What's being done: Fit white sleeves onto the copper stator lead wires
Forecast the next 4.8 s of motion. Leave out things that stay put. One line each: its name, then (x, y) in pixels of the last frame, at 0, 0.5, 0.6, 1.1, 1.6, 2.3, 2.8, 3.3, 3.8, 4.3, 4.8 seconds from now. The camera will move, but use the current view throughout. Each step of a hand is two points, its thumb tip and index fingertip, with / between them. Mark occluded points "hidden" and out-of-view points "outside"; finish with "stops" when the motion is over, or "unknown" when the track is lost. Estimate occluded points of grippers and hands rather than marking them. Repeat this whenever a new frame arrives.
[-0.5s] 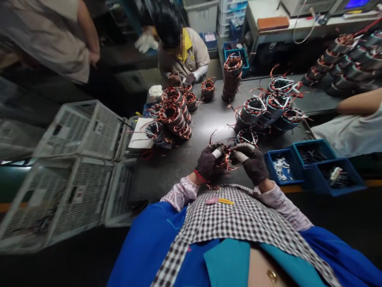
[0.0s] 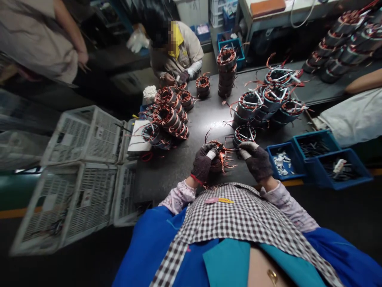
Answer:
bunch of black sleeves: (238, 149) (228, 148) (232, 144) (230, 148) (241, 150) (232, 148) (229, 150) (233, 152) (236, 153) (226, 149) (236, 139)
left hand: (221, 147)/(218, 147) (223, 150)/(220, 149) (222, 150)/(219, 149) (228, 152)/(225, 150) (222, 147)/(219, 145) (224, 148)/(220, 145) (224, 149)/(220, 145) (223, 148)/(218, 145) (224, 148)/(219, 145) (226, 148)/(220, 145) (229, 151)/(224, 148)
right hand: (239, 148)/(237, 145) (230, 149)/(229, 148) (235, 147)/(233, 145) (231, 152)/(229, 147) (242, 151)/(241, 151) (237, 150)/(235, 149) (233, 150)/(230, 149) (232, 174)/(234, 175) (238, 154)/(236, 152) (227, 151)/(226, 152) (233, 144)/(231, 142)

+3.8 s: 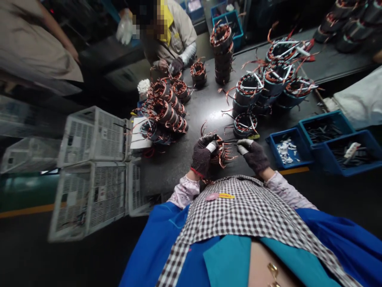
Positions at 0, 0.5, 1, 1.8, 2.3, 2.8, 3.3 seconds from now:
bunch of black sleeves: (235, 144) (225, 141) (234, 129) (232, 149) (234, 138) (233, 144) hidden
right hand: (236, 145)/(234, 143) (226, 143)/(225, 144) (231, 135)/(229, 133) (233, 151)/(232, 150) (236, 141)/(234, 134) (234, 145)/(234, 146) (224, 148)/(225, 149)

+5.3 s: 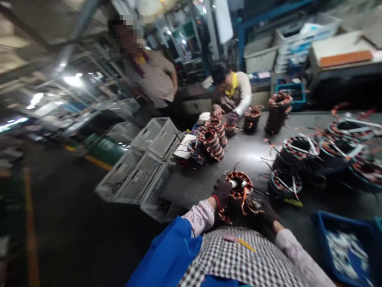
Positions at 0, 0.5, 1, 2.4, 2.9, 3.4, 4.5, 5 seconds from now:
copper-wound stator: hidden (234, 203) (225, 194) (230, 195) (225, 195) (223, 197) (243, 199) (249, 197)

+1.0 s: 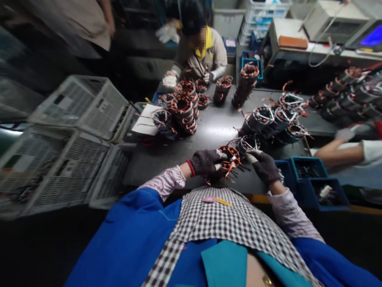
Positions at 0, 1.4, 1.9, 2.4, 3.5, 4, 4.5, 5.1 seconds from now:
copper-wound stator: (227, 158) (227, 159) (228, 159) (229, 160) (261, 153) (245, 157) (224, 156) (224, 156)
left hand: (221, 168)/(231, 163) (238, 170)/(237, 156) (231, 174)/(232, 170) unknown

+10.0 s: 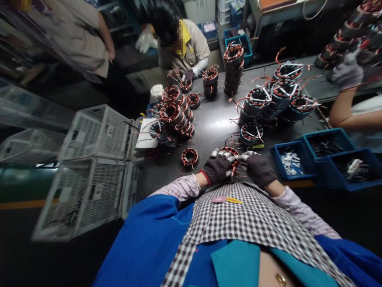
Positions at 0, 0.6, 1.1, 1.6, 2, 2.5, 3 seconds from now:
right hand: (240, 163)/(237, 161) (238, 162)/(237, 163) (239, 161)/(238, 159) (239, 166)/(235, 163) (237, 154)/(238, 156) (236, 156)/(233, 151) (234, 152)/(231, 152)

